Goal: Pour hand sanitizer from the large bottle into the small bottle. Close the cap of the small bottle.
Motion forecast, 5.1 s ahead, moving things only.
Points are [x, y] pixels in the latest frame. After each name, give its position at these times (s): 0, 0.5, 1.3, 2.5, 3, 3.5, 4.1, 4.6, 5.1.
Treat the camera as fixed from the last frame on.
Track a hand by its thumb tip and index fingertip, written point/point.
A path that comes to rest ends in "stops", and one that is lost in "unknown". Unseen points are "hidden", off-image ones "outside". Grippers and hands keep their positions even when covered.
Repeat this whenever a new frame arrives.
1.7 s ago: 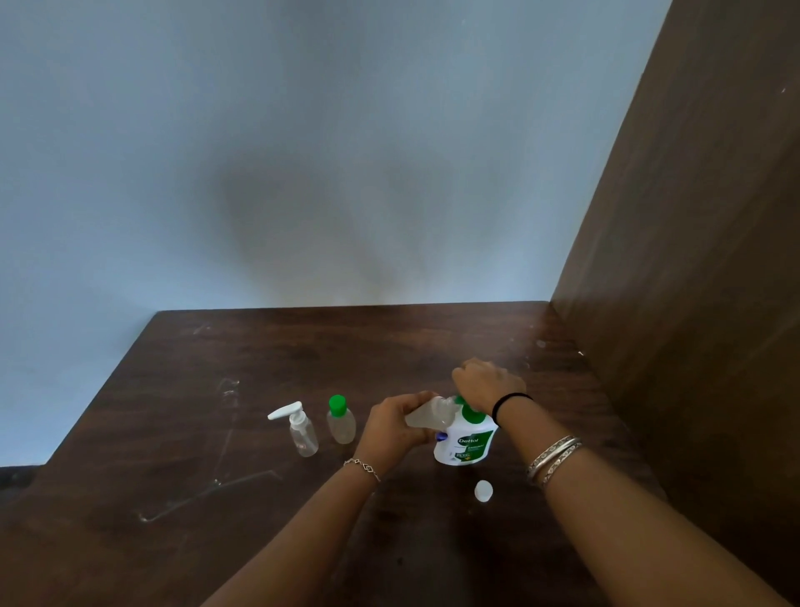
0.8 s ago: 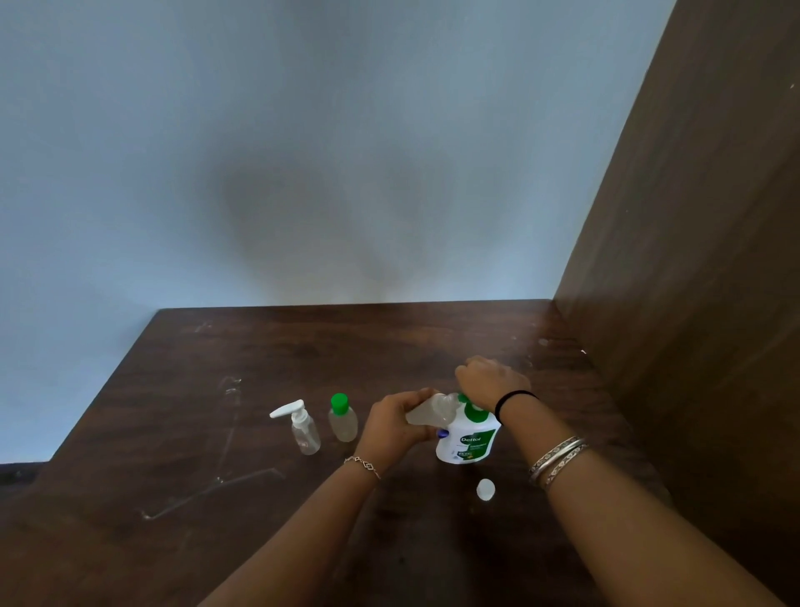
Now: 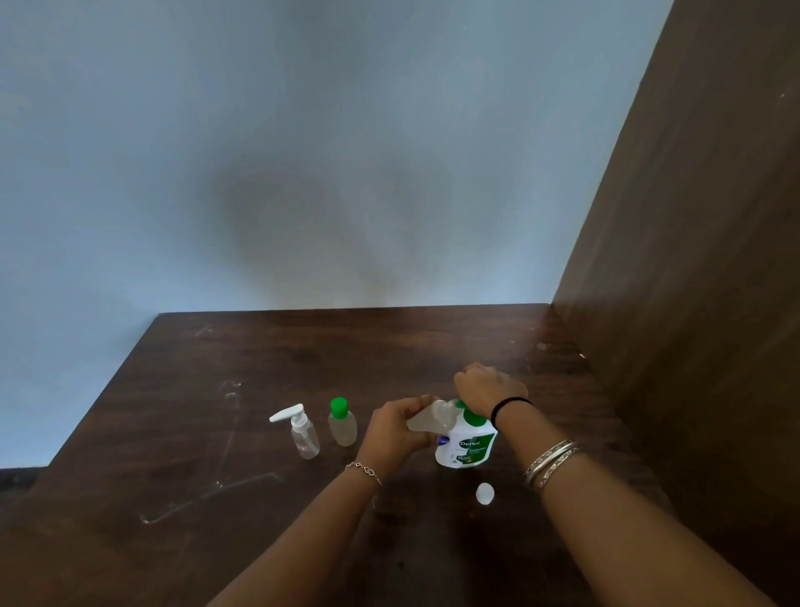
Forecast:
small clear plastic bottle: [430, 419] [431, 416] [430, 418] [429, 417] [429, 415] [429, 418] [423, 424] [425, 462] [424, 487]
left hand: [445, 438]/[438, 397] [446, 437]/[439, 395] [445, 436]/[440, 396] [446, 438]/[442, 398] [446, 436]/[440, 398] [443, 438]/[439, 399] [437, 442]/[423, 403] [439, 481]/[427, 437] [434, 506]/[424, 458]
right hand: [467, 376]/[466, 384] [465, 377]/[464, 383] [466, 376]/[466, 383] [466, 375]/[466, 381] [464, 374]/[464, 382] [465, 376]/[466, 383] [514, 373]/[495, 384] [493, 477]/[492, 475] [476, 492]/[471, 474]

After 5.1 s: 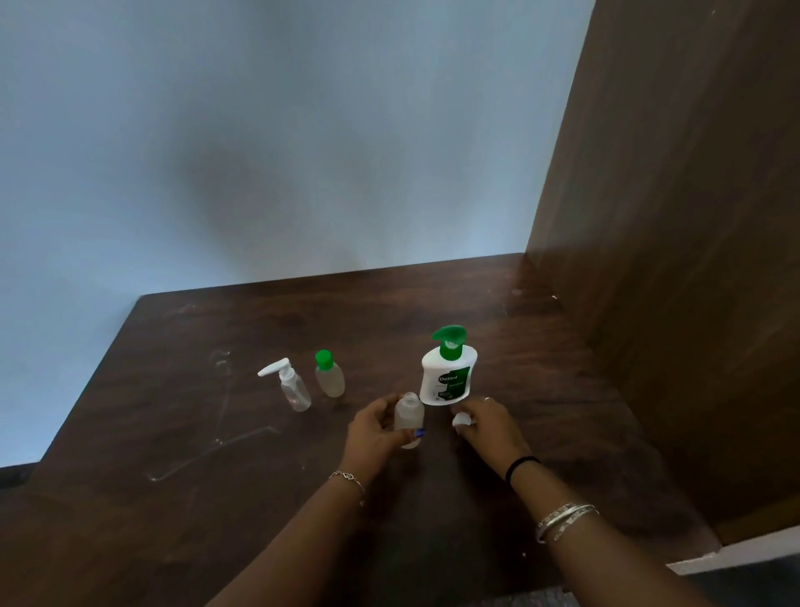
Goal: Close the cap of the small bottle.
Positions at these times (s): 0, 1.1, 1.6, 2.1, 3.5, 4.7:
small clear plastic bottle: [409, 421] [332, 319] [333, 312] [337, 318] [358, 316] [348, 321]
small white cap: [461, 421] [365, 258] [341, 254] [351, 269] [366, 267] [355, 270]
left hand: [419, 435]/[407, 396] [367, 319]/[349, 279] [365, 313]/[345, 276] [367, 319]/[347, 281] [387, 310]/[379, 281] [396, 315]/[392, 299]
right hand: [458, 422]/[453, 409] [355, 278]/[334, 273] [347, 271]/[327, 261] [347, 275]/[356, 268] [345, 250]/[387, 276] [324, 281]/[378, 281]

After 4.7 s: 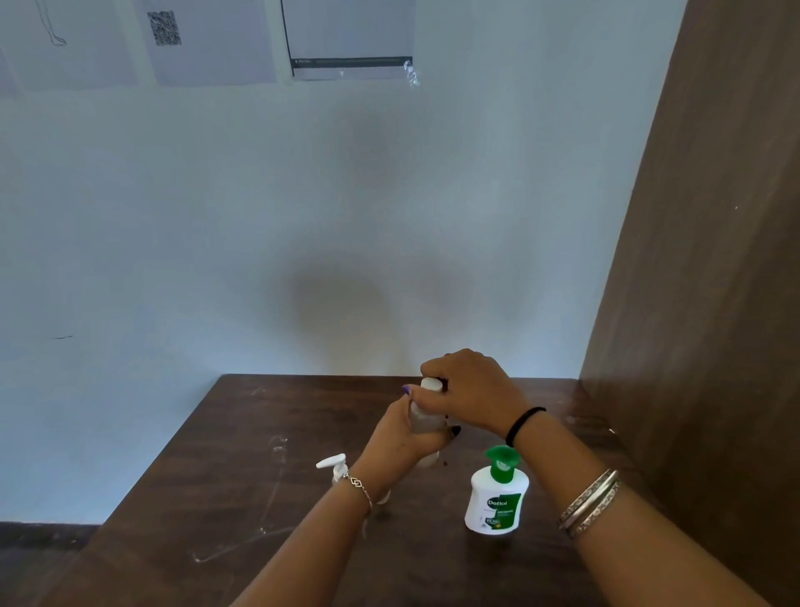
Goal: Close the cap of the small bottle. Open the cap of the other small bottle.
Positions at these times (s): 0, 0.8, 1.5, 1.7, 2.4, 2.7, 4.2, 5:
small clear plastic bottle: [426, 429] [418, 438] [424, 447] [420, 483] [416, 497] stops
small white cap: [431, 386] [420, 406] [427, 423] [424, 459] hidden hidden hidden hidden
small bottle with green cap: [378, 485] [378, 485] [378, 485] [378, 485] [378, 485] [375, 482] [446, 464] [447, 463]
left hand: [455, 428]/[453, 412] [449, 440]/[442, 407] [387, 451]/[386, 425] [365, 449]/[370, 439] [360, 457]/[365, 449] [349, 458]/[351, 452] [461, 456]/[465, 442] [462, 458]/[462, 443]
right hand: [401, 390]/[445, 395] [416, 383]/[405, 384] [421, 428]/[428, 420] [417, 467]/[423, 456] [386, 452]/[393, 428] [368, 465]/[363, 447] [446, 412]/[437, 407] [446, 427]/[435, 409]

